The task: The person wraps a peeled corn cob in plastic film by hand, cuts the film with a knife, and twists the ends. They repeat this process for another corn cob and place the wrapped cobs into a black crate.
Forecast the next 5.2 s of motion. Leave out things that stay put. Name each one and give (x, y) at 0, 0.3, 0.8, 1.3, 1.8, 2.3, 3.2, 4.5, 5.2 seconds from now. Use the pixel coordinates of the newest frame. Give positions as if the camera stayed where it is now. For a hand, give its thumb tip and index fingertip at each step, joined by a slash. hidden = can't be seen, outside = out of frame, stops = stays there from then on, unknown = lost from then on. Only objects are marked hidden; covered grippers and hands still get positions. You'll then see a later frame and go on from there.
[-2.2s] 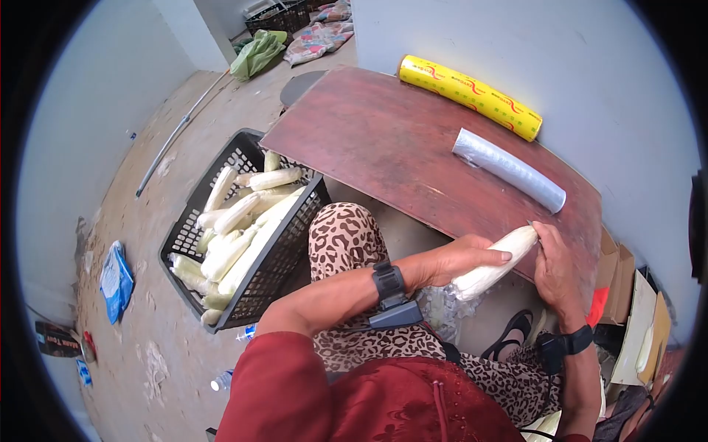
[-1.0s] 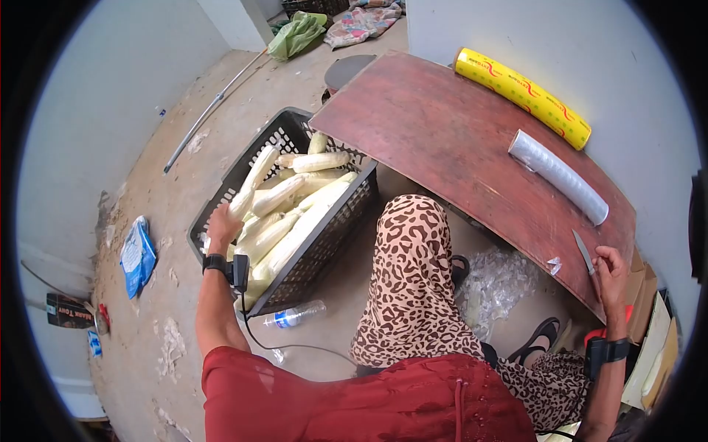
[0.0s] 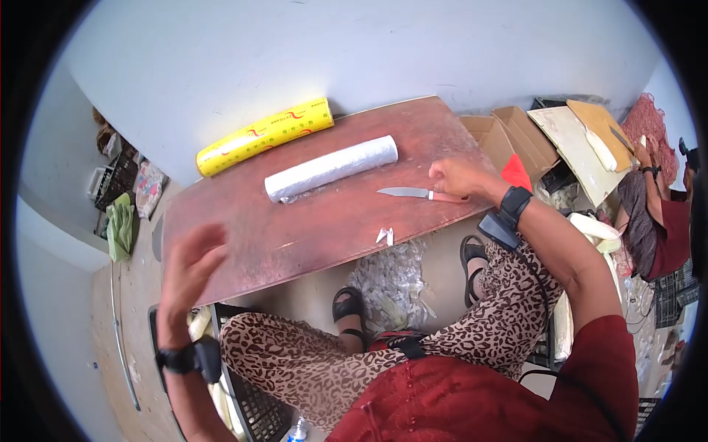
peeled corn cob: (600, 150) (600, 150) (600, 150) (600, 150) (600, 150) (600, 150) (599, 147) (577, 120) (387, 240)
red-handled knife: (427, 194) (428, 197) (427, 198) (441, 191) stops
left hand: (225, 250)/(223, 228) (360, 221)/(355, 203) (412, 307)/(418, 287) (347, 201)/(342, 186) (380, 229)/(377, 228) (401, 245)/(388, 241) (413, 237)/(410, 227) (412, 242)/(401, 233) (386, 225)/(415, 234)
right hand: (437, 184)/(436, 177) (446, 206)/(442, 195) (446, 206)/(440, 195) (455, 195)/(452, 188) (451, 200)/(444, 183) (556, 157)/(553, 147) (599, 163)/(613, 152) (584, 136)/(592, 126) (414, 235)/(398, 219)

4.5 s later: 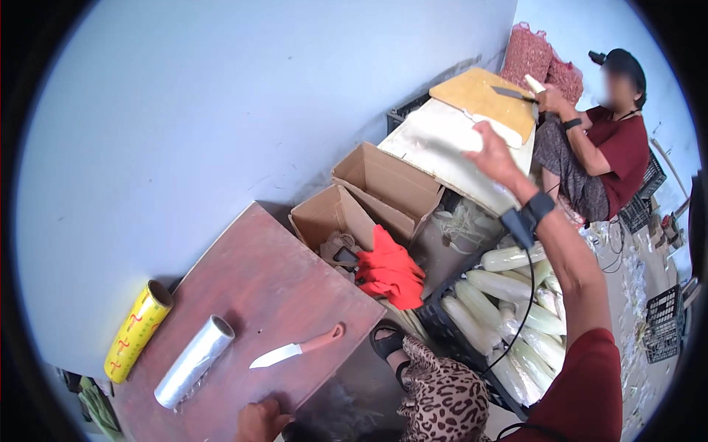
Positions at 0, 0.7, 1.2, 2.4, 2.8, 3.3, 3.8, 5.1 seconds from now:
peeled corn cob: (447, 133) outside outside (173, 386) (171, 378) (174, 370) (199, 393) (189, 397)
left hand: (293, 420)/(278, 416) outside outside (168, 408)/(201, 411) (188, 415)/(191, 415) (195, 423)/(197, 422) (194, 424)/(196, 424) (202, 430)/(204, 430)
right hand: (465, 151)/(473, 129) outside outside/(178, 424) (180, 413)/(172, 379) (183, 410)/(170, 366) (197, 396)/(179, 369) (219, 404)/(194, 384) (206, 401)/(185, 391)

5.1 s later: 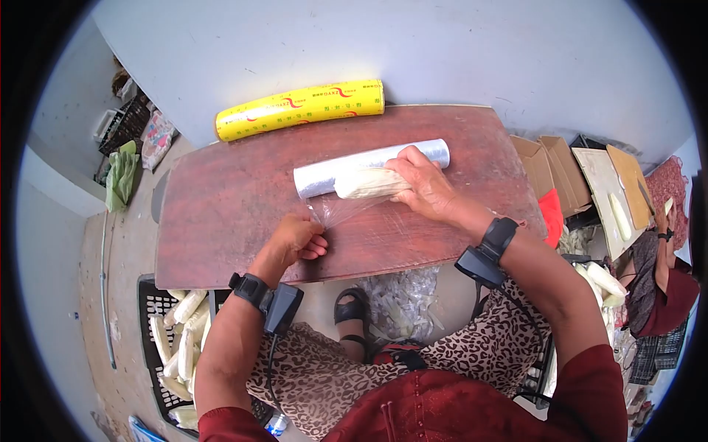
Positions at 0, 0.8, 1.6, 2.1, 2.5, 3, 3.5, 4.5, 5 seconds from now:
peeled corn cob: (378, 181) (376, 197) (374, 194) (374, 210) (381, 218) (385, 219) stops
clear plastic film roll: (371, 165) (371, 165) (371, 165) (371, 165) (378, 183) (379, 180) (379, 171) (380, 179) (380, 179)
left hand: (321, 228)/(322, 229) (320, 231)/(320, 233) (362, 226)/(360, 195) (357, 230)/(357, 203) (358, 235)/(359, 208) (356, 232)/(356, 210) (355, 230)/(356, 214) (398, 234)/(401, 198) (389, 241)/(378, 200)
right hand: (396, 196)/(389, 172) (391, 196)/(379, 190) (391, 203)/(381, 188) (391, 211)/(386, 205) (390, 192)/(386, 172) (399, 190)/(399, 163) (380, 172)/(391, 159) (389, 218)/(383, 205) (394, 218)/(387, 211)

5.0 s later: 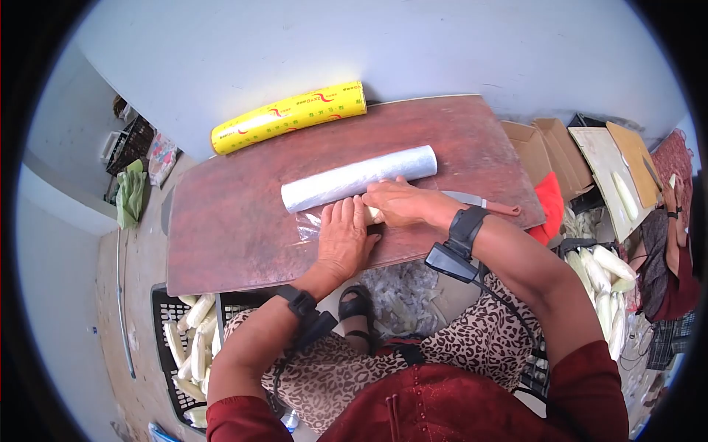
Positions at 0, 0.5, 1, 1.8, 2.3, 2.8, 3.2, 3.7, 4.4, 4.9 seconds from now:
peeled corn cob: (371, 214) (370, 210) (372, 224) (369, 220) (368, 226) (366, 224) (365, 227) stops
left hand: (375, 237)/(359, 198) (379, 228)/(358, 206) (379, 241)/(356, 219) (374, 243)/(351, 209) (365, 249)/(357, 218) (366, 240)/(356, 216) (368, 230)/(358, 217) (362, 222)/(357, 215) (327, 212)/(318, 189) (357, 249)/(350, 219)
right hand: (377, 214)/(372, 208) (384, 182)/(381, 160) (384, 162)/(392, 148) (423, 233)/(426, 219) (422, 207)/(426, 210) (423, 208)/(433, 202) (436, 186)/(445, 181) (376, 241)/(367, 220) stops

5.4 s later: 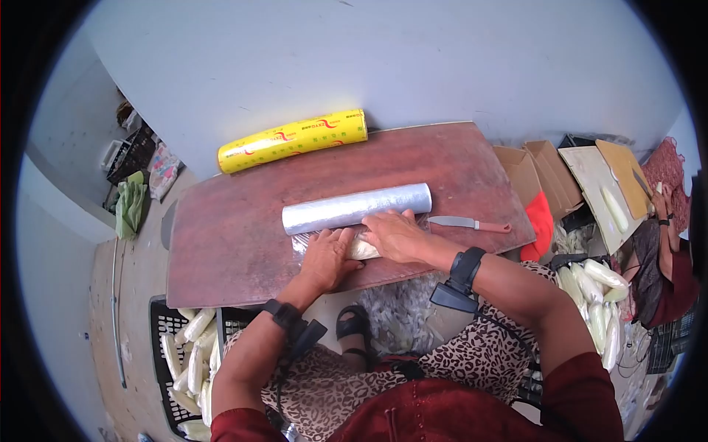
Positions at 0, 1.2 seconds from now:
left hand: (358, 267)/(352, 237) (356, 250)/(344, 229)

